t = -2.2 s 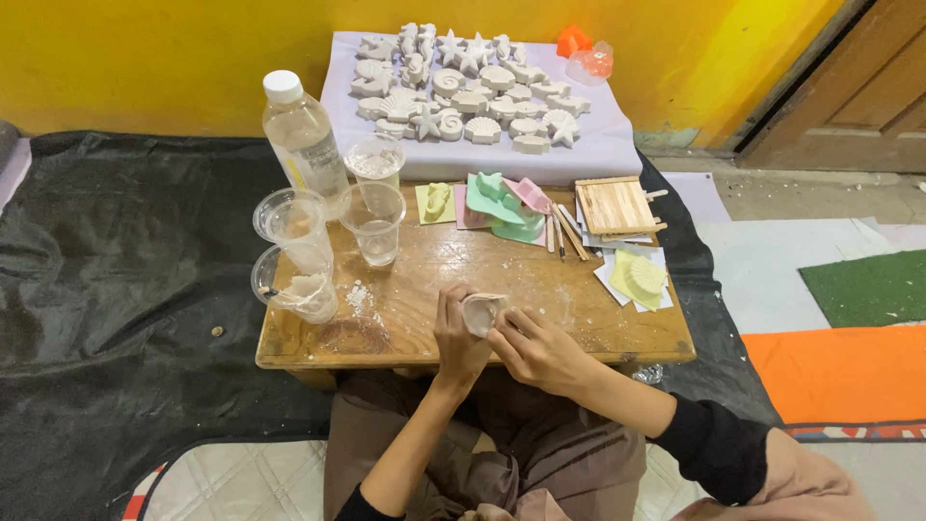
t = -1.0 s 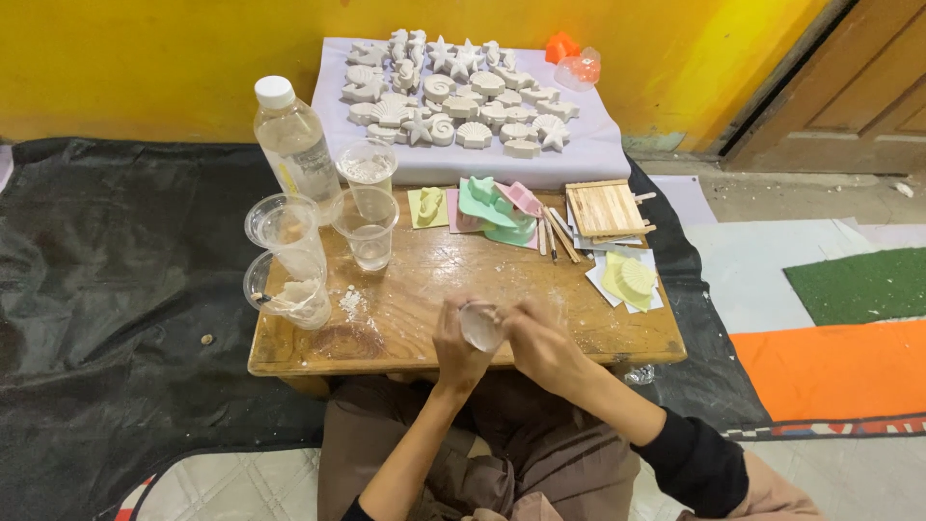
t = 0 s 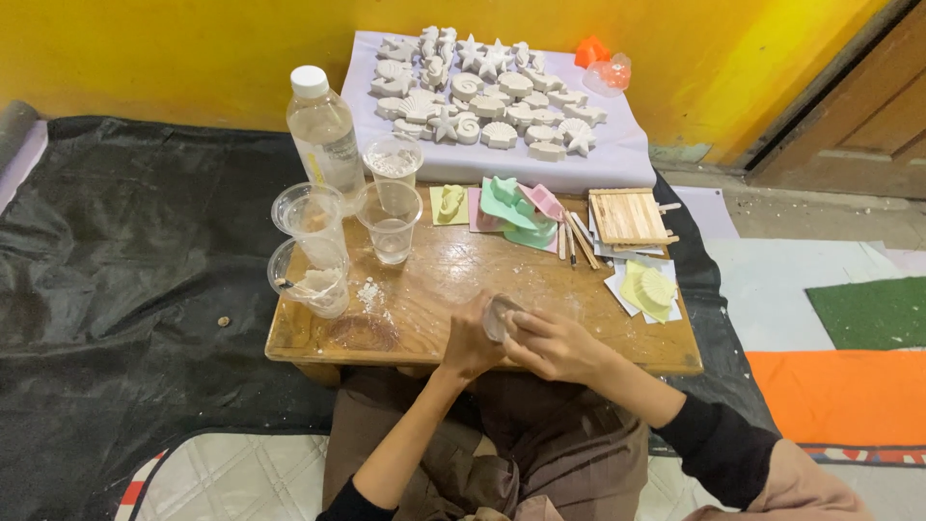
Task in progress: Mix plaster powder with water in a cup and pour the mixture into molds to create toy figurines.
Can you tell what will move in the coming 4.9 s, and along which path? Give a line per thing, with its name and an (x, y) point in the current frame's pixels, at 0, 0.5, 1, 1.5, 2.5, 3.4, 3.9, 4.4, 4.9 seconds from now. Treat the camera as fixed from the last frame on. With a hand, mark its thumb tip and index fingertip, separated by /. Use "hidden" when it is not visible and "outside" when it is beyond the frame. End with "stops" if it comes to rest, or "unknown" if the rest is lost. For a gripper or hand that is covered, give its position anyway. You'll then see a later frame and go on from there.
wooden stirring stick: (513, 309) (516, 309) (507, 308) (507, 315) (515, 333) (514, 321) (514, 315) (503, 318) (511, 307)
left hand: (518, 323)/(512, 311) (526, 322)/(507, 298) (511, 318)/(504, 299) (501, 298)/(494, 293) (523, 360)/(518, 320) (518, 338)/(503, 303) (500, 353)/(489, 310) (436, 291)/(489, 293) (472, 296)/(495, 294)
right hand: (513, 349)/(500, 344) (539, 326)/(527, 342) (522, 335)/(515, 331) (529, 319)/(523, 320) (528, 358)/(524, 356) (524, 336)/(521, 346) (535, 309)/(543, 314) (516, 335)/(508, 342) (529, 320)/(527, 319)

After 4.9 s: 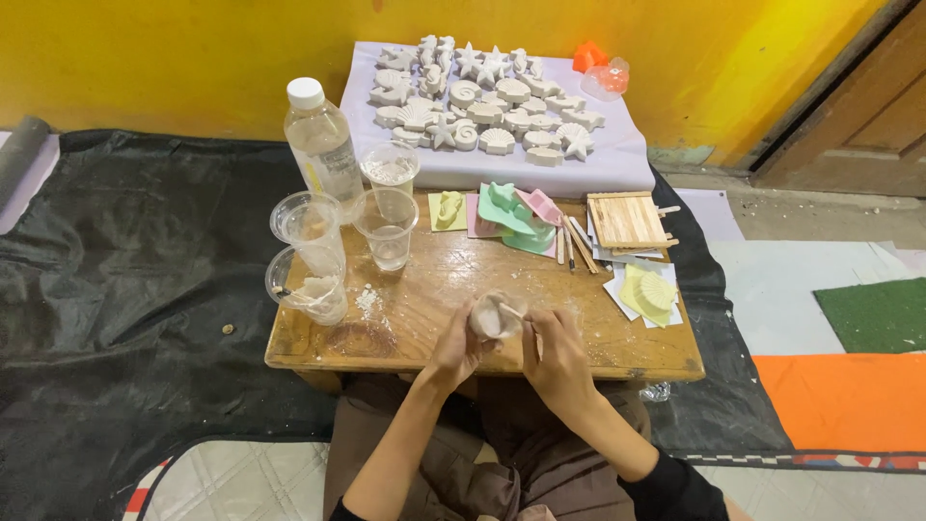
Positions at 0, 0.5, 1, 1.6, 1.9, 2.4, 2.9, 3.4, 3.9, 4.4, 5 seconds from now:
small clear mixing cup: (493, 317) (489, 325) (483, 333) (490, 334) (490, 318) (483, 315) (480, 316) (483, 313) (476, 310) (465, 316) (420, 315)
wooden stirring stick: (511, 311) (518, 315) (514, 323) (519, 329) (520, 312) (512, 316) (509, 314) (500, 325) (498, 316) (485, 305) (445, 305)
left hand: (474, 301)/(497, 299) (471, 294)/(494, 295) (491, 297)/(496, 318) (494, 297)/(508, 317) (472, 288)/(495, 294) (458, 280)/(492, 281) (457, 287)/(486, 283) (462, 286)/(489, 281) (452, 284)/(477, 279) (437, 297)/(458, 286) (394, 303)/(425, 296)
right hand: (529, 324)/(526, 323) (522, 319)/(511, 318) (522, 352)/(505, 347) (517, 354)/(509, 351) (528, 332)/(505, 326) (517, 325)/(501, 331) (514, 319)/(503, 330) (498, 334)/(485, 345) (508, 325)/(492, 338) (492, 314)/(481, 318) (522, 244)/(530, 232)

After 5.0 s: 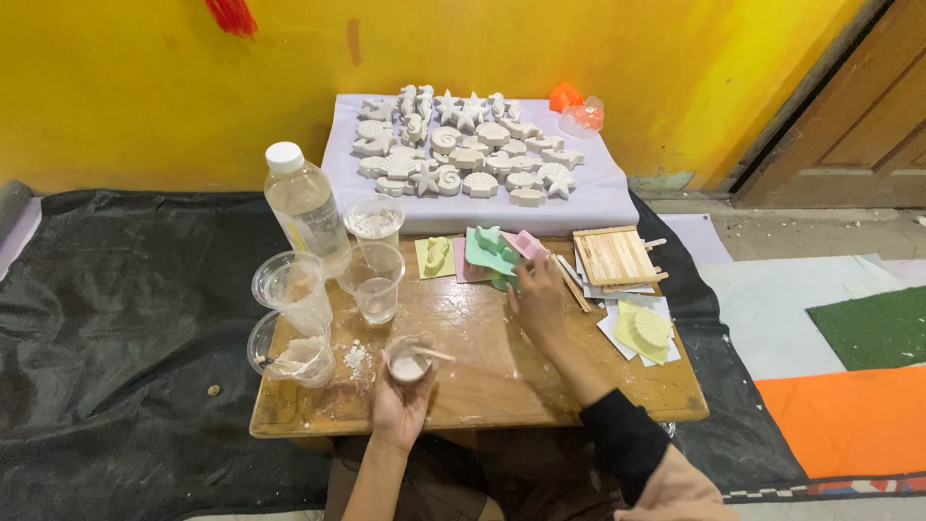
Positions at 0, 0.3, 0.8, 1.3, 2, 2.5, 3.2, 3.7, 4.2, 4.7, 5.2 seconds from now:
small clear mixing cup: (409, 362) (403, 359) (432, 355) (483, 366) (480, 379) (480, 379) (480, 379) (480, 379) (480, 379) (480, 379) (487, 374)
wooden stirring stick: (433, 353) (429, 353) (457, 347) (508, 352) (518, 358) stops
mint green silicone mold: (491, 250) (485, 234) (461, 253) stops
clear plastic spoon: hidden hidden hidden hidden hidden (361, 222) (386, 214) (396, 211) (400, 208) (488, 274) (528, 340)
small dark brown cup holder: hidden hidden (499, 362) (480, 371) (479, 385) hidden hidden hidden hidden hidden (483, 385)
left hand: (382, 351)/(414, 341) (383, 351)/(413, 339) (403, 347)/(423, 331) (464, 360)/(474, 356) (476, 404)/(464, 366) (396, 318)/(334, 293) (396, 282)/(337, 259) (397, 286)/(340, 261) (396, 288)/(337, 267) (436, 382)/(390, 331) (501, 403)/(478, 350)
right hand: (508, 281)/(515, 269) (501, 243)/(503, 254) (477, 369)/(462, 337) (512, 346)/(499, 348) (502, 292)/(518, 285) (364, 220)/(359, 221) (421, 188)/(413, 200) (440, 184)/(429, 190) (449, 187)/(443, 192) (541, 240)/(534, 248) (575, 306)/(564, 317)

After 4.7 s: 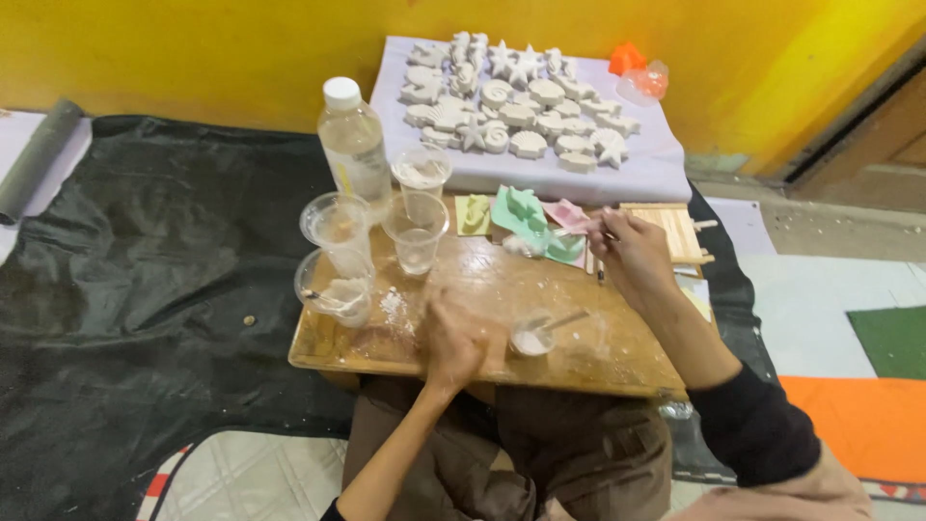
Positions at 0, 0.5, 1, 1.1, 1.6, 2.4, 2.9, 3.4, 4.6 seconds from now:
clear plastic cup of water: (415, 234) (415, 234) (415, 234) (415, 234) (415, 234) (436, 248) (495, 310) (519, 327) (522, 335)
clear plastic spoon: (547, 239) (589, 307) (578, 320) (578, 318) (577, 303) (436, 173) (444, 190) stops
left hand: (482, 337)/(443, 284) (542, 364)/(525, 312) (538, 367)/(523, 309) (538, 368)/(521, 308) (454, 299)/(402, 265) (465, 262)/(425, 218) (494, 351)/(495, 284) (503, 384)/(505, 285) (504, 377)/(522, 297)
right hand: (606, 211)/(597, 218) (637, 279)/(622, 289) (618, 301)/(604, 310) (618, 301)/(603, 309) (630, 275)/(618, 282) (450, 179)/(441, 167) (556, 369)/(539, 353) (493, 403)/(514, 354) (491, 405)/(513, 356)

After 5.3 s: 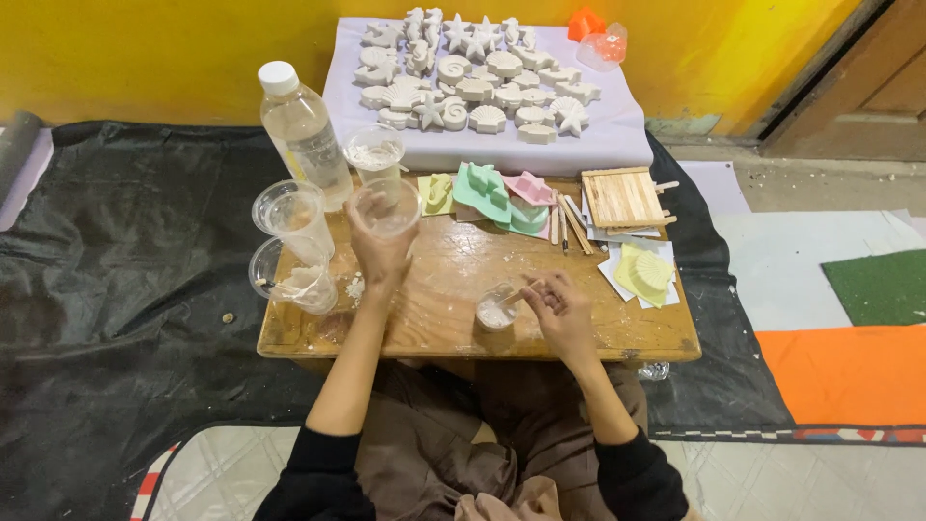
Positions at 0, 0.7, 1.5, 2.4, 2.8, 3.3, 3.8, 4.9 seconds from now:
wooden stirring stick: (521, 295) (514, 298) (525, 306) (526, 298) (533, 307) (530, 312) (528, 320) (535, 305)
left hand: (422, 224)/(367, 188) (517, 334)/(491, 289) (508, 340)/(498, 296) (510, 342)/(497, 300) (508, 343)/(497, 300) (511, 341)/(500, 300) (517, 341)/(502, 305) (519, 340)/(501, 309)
right hand: (521, 290)/(524, 276) (513, 301)/(518, 296) (523, 302)/(518, 305) (525, 291)/(515, 298) (536, 296)/(522, 303) (535, 304)/(523, 313) (538, 304)/(521, 311) (535, 295)/(524, 304)

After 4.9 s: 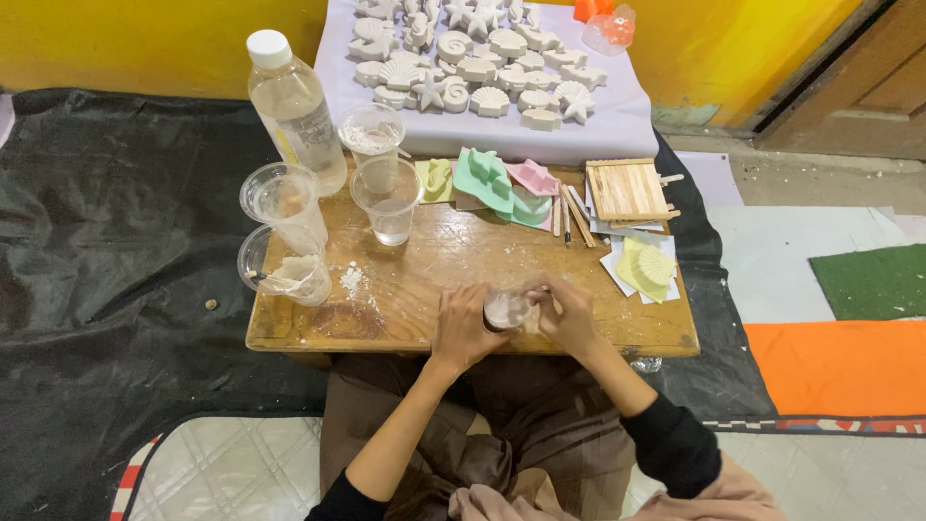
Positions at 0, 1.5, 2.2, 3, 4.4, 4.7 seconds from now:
wooden stirring stick: (531, 295) (527, 303) (531, 318) (518, 296) (522, 295) (524, 306)
right hand: (532, 285)/(521, 294) (532, 285)/(537, 290) (527, 315)/(528, 310) (514, 288)/(514, 289) (516, 286)/(514, 290) (516, 303)/(517, 307)

